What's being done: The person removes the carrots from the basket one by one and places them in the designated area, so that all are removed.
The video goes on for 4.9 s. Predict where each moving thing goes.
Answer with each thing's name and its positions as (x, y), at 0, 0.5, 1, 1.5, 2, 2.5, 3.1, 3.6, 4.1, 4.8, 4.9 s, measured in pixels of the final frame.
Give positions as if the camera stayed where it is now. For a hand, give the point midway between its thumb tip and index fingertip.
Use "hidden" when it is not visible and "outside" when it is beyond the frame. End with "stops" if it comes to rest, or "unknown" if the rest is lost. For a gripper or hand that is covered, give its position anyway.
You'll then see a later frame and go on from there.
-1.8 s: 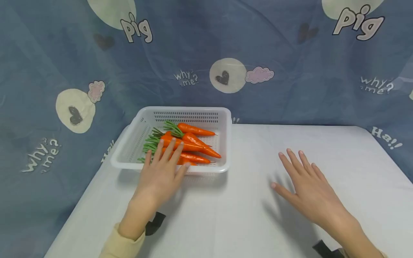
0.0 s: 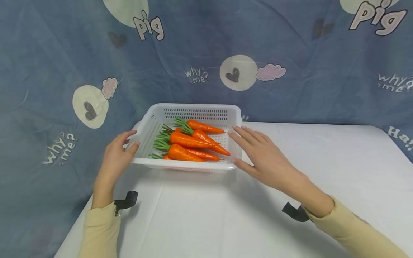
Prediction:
orange carrot with green top: (185, 154) (185, 154) (185, 154) (185, 154) (185, 154) (175, 154) (181, 153) (180, 144) (178, 136) (194, 115) (198, 114)
right hand: (224, 148) (205, 144) (189, 144) (176, 145) (173, 147) (171, 150) (172, 153) (169, 142) (168, 127) (186, 110) (189, 108)

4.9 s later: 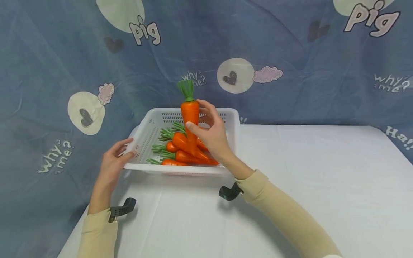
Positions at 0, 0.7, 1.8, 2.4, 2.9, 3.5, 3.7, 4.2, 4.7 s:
orange carrot with green top: (191, 123) (207, 126) (236, 132) (255, 132) (260, 138) (263, 145) (262, 147) (260, 150) (260, 151)
right hand: (186, 112) (201, 116) (230, 119) (249, 120) (253, 127) (255, 135) (254, 137) (252, 140) (253, 141)

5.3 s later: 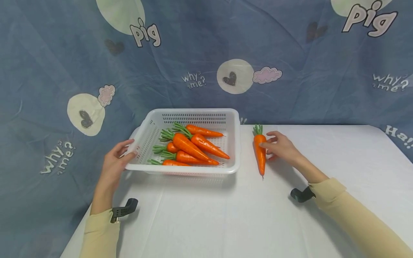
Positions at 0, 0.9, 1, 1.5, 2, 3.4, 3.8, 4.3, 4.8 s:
right hand: (256, 139) (249, 135) (246, 134) (232, 131) (216, 132) (195, 135) (195, 138) stops

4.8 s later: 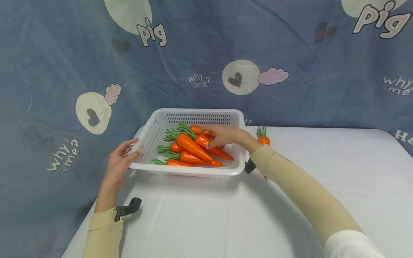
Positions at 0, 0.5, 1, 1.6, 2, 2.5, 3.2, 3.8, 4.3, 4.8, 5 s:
orange carrot with green top: (210, 146) (209, 146) (207, 138) (208, 131) (208, 126) (215, 126) (222, 136) (238, 136) (252, 138) (264, 142) (268, 145)
right hand: (197, 141) (196, 141) (196, 132) (198, 122) (200, 116) (210, 115) (218, 125) (233, 124) (246, 125) (259, 130) (263, 132)

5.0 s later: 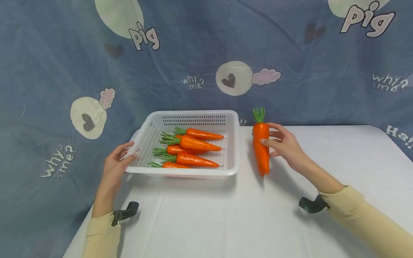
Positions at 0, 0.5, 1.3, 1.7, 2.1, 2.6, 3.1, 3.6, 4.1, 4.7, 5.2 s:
orange carrot with green top: (262, 144) (271, 147) (275, 151) stops
right hand: (257, 132) (264, 135) (267, 143) (265, 144) (265, 144) (265, 145) (268, 141) (265, 139) (248, 136) (225, 136) (209, 137)

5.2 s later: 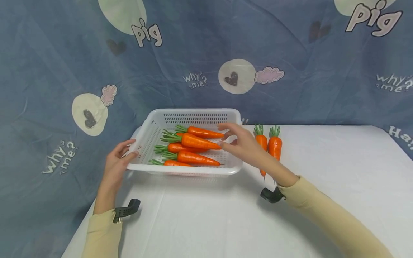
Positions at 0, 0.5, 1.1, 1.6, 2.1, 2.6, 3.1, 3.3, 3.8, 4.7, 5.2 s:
orange carrot with green top: (197, 143) (197, 143) (197, 143) (197, 143) (197, 142) (198, 145) (199, 146) (200, 145) (198, 138) (198, 124) (201, 126)
right hand: (211, 135) (199, 134) (193, 134) (187, 134) (186, 136) (188, 140) (189, 142) (189, 140) (187, 131) (191, 117) (195, 119)

